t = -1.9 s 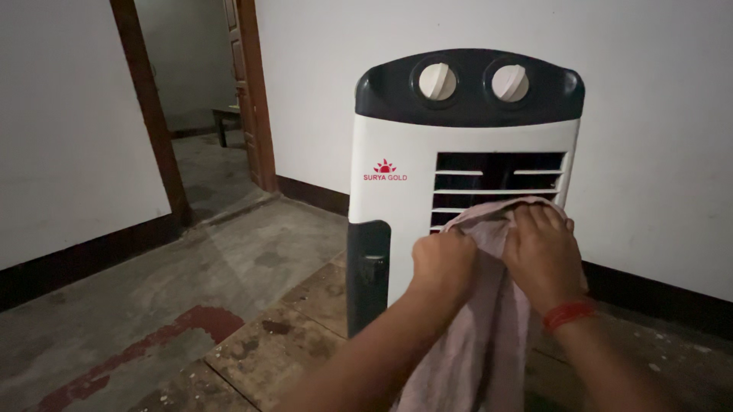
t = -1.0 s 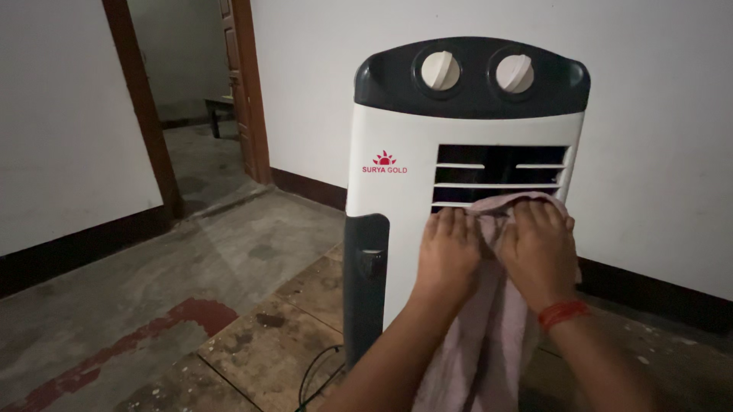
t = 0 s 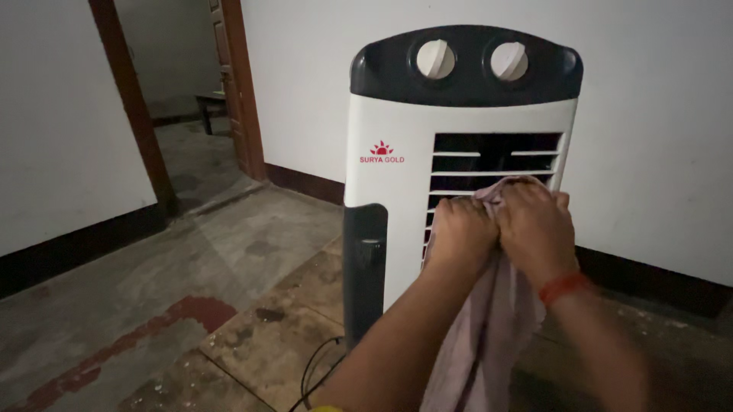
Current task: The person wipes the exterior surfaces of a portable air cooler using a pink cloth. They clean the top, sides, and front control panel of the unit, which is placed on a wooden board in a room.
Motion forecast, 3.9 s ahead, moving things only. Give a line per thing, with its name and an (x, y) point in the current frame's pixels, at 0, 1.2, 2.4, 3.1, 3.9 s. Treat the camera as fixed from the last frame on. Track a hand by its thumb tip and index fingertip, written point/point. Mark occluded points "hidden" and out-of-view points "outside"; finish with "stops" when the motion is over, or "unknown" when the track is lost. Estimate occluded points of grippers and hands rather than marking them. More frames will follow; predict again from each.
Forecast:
pink cloth: (493, 300) (483, 303) (481, 315) (493, 322) (471, 322)
left hand: (479, 230)/(473, 217) (476, 245)/(465, 225) (465, 259)/(455, 229) (475, 277)/(474, 230) (451, 268)/(454, 221)
right hand: (503, 208)/(504, 200) (498, 218)/(494, 210) (485, 242)/(486, 225) (505, 254)/(506, 234) (485, 235)/(482, 214)

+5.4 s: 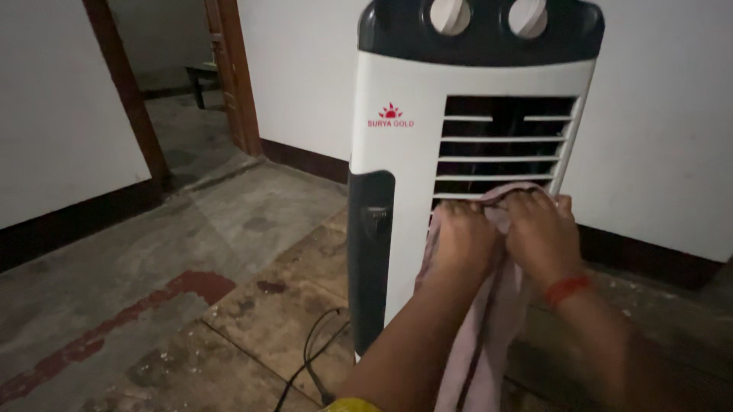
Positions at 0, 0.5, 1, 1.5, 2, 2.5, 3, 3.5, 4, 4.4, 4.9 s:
pink cloth: (490, 300) (487, 309) (494, 303) (501, 303) (498, 294) (498, 291) (494, 283) (499, 294) (488, 319) (491, 318) (504, 309)
left hand: (480, 241)/(470, 231) (481, 240)/(473, 230) (489, 239)/(477, 223) (489, 233)/(479, 222) (481, 230)/(477, 221) (479, 229)/(466, 217) (471, 224)/(452, 211) (478, 229)/(470, 216) (471, 255)/(465, 214) (473, 254)/(464, 216) (475, 244)/(462, 213)
right hand: (518, 217)/(507, 206) (505, 211)/(494, 202) (508, 205)/(499, 196) (506, 202)/(496, 200) (502, 198)/(491, 191) (488, 198)/(484, 193) (478, 205)/(466, 188) (491, 202)/(482, 198) (492, 253)/(493, 225) (484, 232)/(480, 221) (521, 235)/(513, 224)

